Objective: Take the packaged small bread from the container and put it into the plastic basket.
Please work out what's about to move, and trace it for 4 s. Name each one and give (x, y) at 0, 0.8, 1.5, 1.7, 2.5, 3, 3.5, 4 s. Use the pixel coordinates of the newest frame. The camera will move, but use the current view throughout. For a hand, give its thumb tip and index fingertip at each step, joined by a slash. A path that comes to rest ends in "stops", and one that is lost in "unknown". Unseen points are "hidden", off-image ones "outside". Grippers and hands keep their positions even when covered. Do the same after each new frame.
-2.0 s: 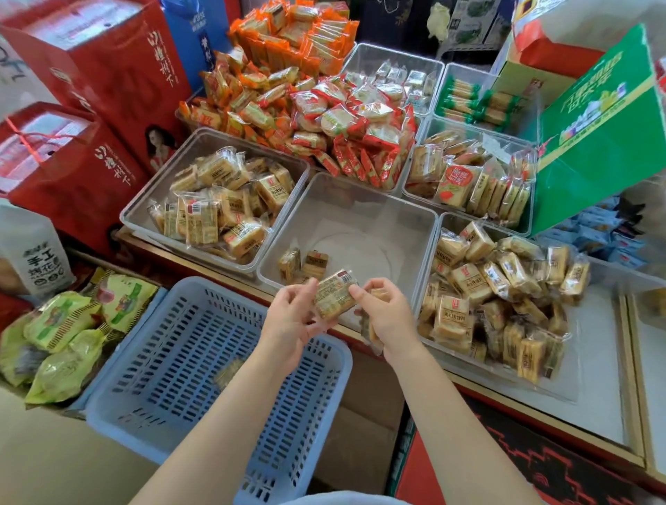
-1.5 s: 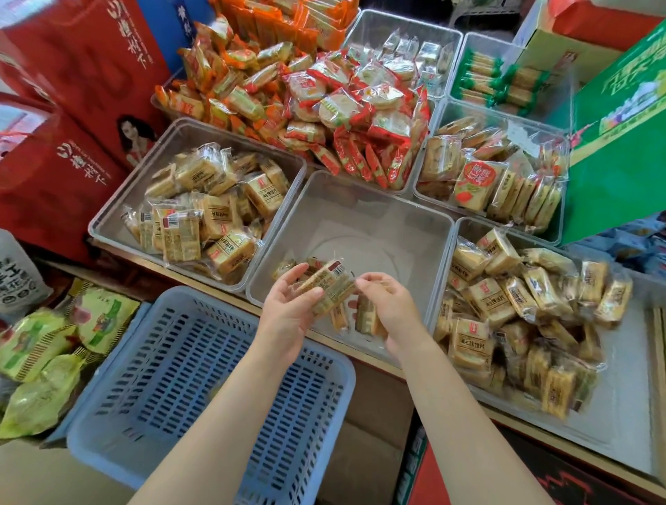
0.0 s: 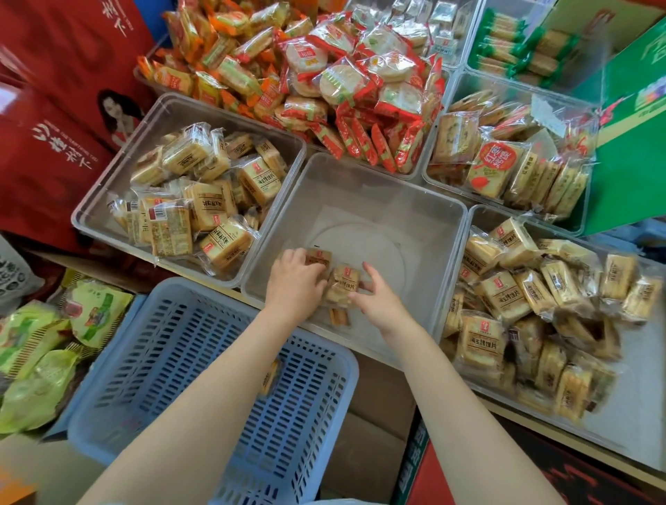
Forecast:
small bread in clear wrapper: (342, 284) (312, 290) stops
small bread in clear wrapper: (482, 342) (476, 339) (497, 340) (502, 362) (435, 479) outside outside outside
small bread in clear wrapper: hidden hidden (481, 361) (483, 393) (345, 446) outside outside outside
left hand: (324, 273)/(321, 265) (463, 375)/(436, 317) (467, 361)/(441, 320) (473, 357)/(472, 349) (351, 436)/(350, 414) outside/(369, 453) outside/(373, 461) outside
right hand: (350, 290)/(362, 259) (497, 344)/(503, 340) (488, 348)/(515, 336) (500, 380)/(507, 354) (462, 447)/(431, 443) (420, 493)/(415, 499) (434, 489)/(429, 503) (437, 500)/outside

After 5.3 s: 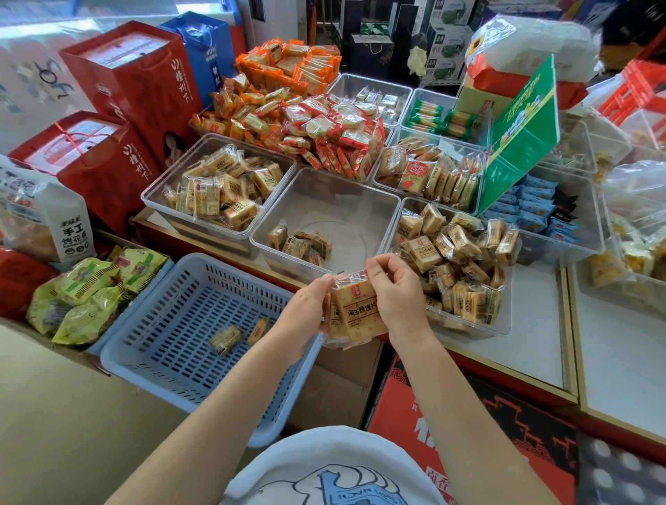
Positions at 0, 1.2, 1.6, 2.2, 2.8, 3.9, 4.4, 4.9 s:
small bread in clear wrapper: (360, 309) (333, 273) (341, 275) (345, 326) (338, 306) (381, 292) (378, 309) (394, 300)
small bread in clear wrapper: (335, 317) (325, 306) (323, 306) (325, 307) hidden (331, 300) (333, 304) (352, 278)
left hand: (326, 272)/(349, 288) (315, 266)/(325, 268) (329, 273)/(320, 266) (362, 314)/(357, 291) (331, 268)/(341, 275) (337, 289)/(323, 247) (337, 279)/(342, 278) (348, 275)/(353, 267)
right hand: (372, 258)/(365, 271) (356, 278)/(357, 275) (368, 266)/(369, 265) (340, 285)/(340, 284) (354, 268)/(358, 272) (379, 263)/(362, 254) (355, 274)/(357, 277) (378, 254)/(378, 263)

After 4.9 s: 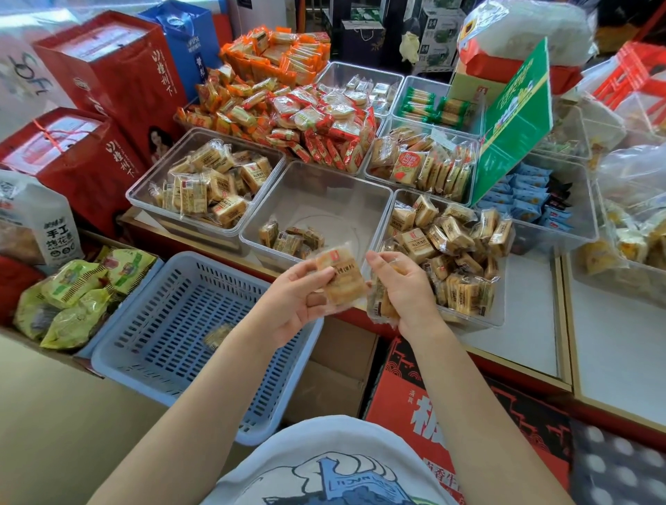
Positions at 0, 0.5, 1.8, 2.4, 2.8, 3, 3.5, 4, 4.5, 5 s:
small bread in clear wrapper: (385, 297) (377, 283) (307, 249) stops
small bread in clear wrapper: (340, 276) (325, 247) (297, 242) (287, 244) stops
small bread in clear wrapper: hidden hidden (410, 276) (400, 273) (398, 275) (397, 272) (358, 232) (360, 235) (341, 252) (300, 306)
small bread in clear wrapper: hidden hidden (385, 254) (385, 254) (385, 254) (385, 254) (388, 248) (385, 254) (369, 258) (335, 313)
left hand: (336, 273)/(342, 265) (316, 245)/(323, 245) (291, 231)/(288, 231) (387, 274)/(364, 244) (387, 276)/(364, 244) (386, 275)/(365, 243) (362, 241)/(358, 248) (362, 241)/(358, 246) (351, 251)/(353, 249) (310, 280)/(326, 294)
right hand: (367, 251)/(368, 259) (355, 250)/(357, 253) (318, 237)/(318, 234) (400, 268)/(406, 267) (389, 265)/(414, 277) (392, 266)/(399, 273) (392, 243)/(393, 244) (380, 252)/(390, 256) (368, 255)/(363, 249) (330, 280)/(324, 297)

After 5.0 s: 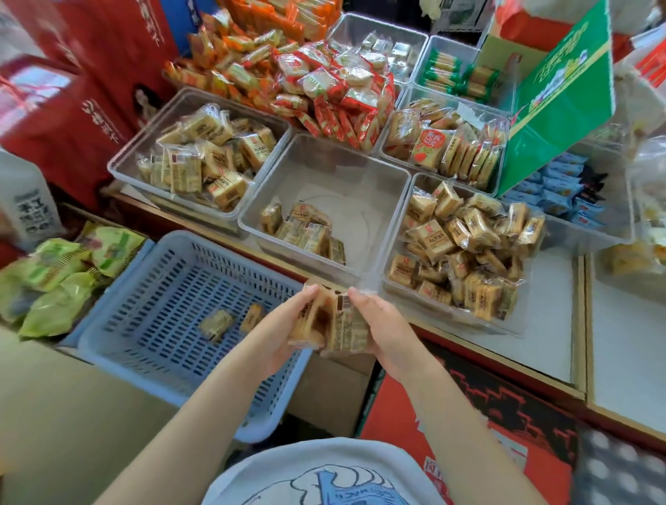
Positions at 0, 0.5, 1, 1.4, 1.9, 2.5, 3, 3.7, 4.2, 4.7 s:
small bread in clear wrapper: (311, 318) (279, 359) (258, 359) (266, 331) (259, 312) (258, 319) (264, 312) (249, 318) (256, 307) (257, 283)
small bread in clear wrapper: (349, 323) (321, 378) (308, 371) (311, 338) (296, 322) (300, 318) (321, 303) (305, 316) (315, 304) (295, 322)
left hand: (322, 285)/(338, 299) (295, 336)/(304, 335) (277, 337)/(284, 318) (285, 316)/(283, 298) (286, 313)/(272, 289) (284, 304)/(273, 292) (266, 305)/(281, 301) (264, 296)/(282, 304) (258, 286)/(280, 291) (265, 285)/(267, 279)
right hand: (345, 286)/(336, 302) (316, 323)/(310, 328) (298, 320)/(297, 330) (313, 282)/(311, 297) (304, 281)/(305, 291) (303, 290)/(300, 297) (336, 291)/(316, 294) (307, 289)/(292, 298) (310, 293)/(308, 284) (288, 293)/(291, 301)

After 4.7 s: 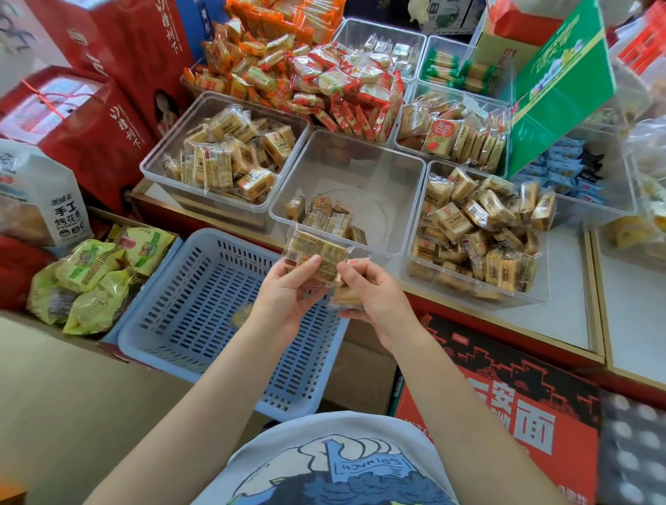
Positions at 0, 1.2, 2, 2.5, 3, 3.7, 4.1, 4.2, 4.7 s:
small bread in clear wrapper: (316, 255) (301, 265) (320, 278) (319, 217) (323, 210) (315, 210) stops
small bread in clear wrapper: (349, 292) (346, 289) (332, 248) (365, 202) (347, 206) stops
left hand: (318, 260)/(317, 255) (305, 261)/(305, 260) (330, 242)/(336, 251) (331, 212)/(326, 215) (316, 205)/(313, 200) (436, 252)/(408, 212) (438, 256)/(407, 212) (437, 257)/(407, 211) (452, 215)/(443, 214)
right hand: (340, 266)/(341, 274) (338, 285)/(333, 279) (359, 260)/(356, 263) (385, 216)/(389, 217) (361, 215)/(360, 217) (454, 232)/(450, 238) (448, 225)/(444, 233) (450, 225)/(446, 230) (456, 214)/(449, 214)

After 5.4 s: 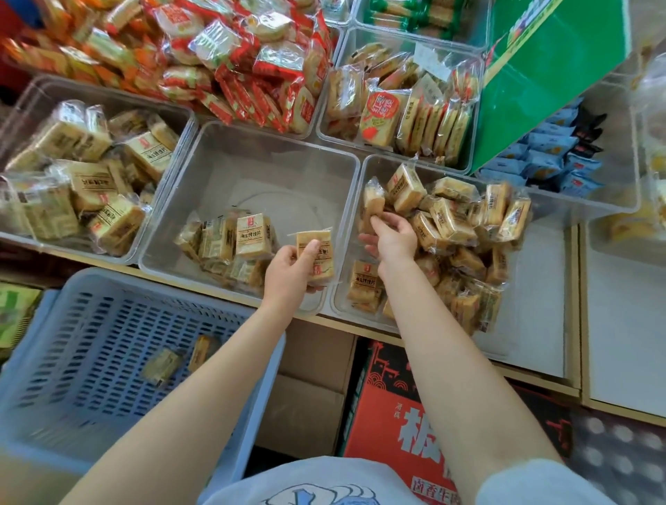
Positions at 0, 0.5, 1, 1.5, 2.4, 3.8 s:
small bread in clear wrapper: (314, 255) (299, 269) (300, 296) (228, 384) (136, 478) (168, 455)
small bread in clear wrapper: (373, 204) (364, 213) (357, 278) (266, 402) outside (189, 473)
left hand: (314, 242)/(313, 257) (298, 253)/(303, 264) (304, 284)/(300, 284) (223, 358)/(232, 345) (148, 447)/(150, 432) (152, 423)/(174, 420)
right hand: (374, 221)/(381, 214) (355, 216)/(374, 210) (355, 262)/(346, 272) (253, 359)/(252, 358) (168, 436)/(161, 440) (175, 408)/(206, 403)

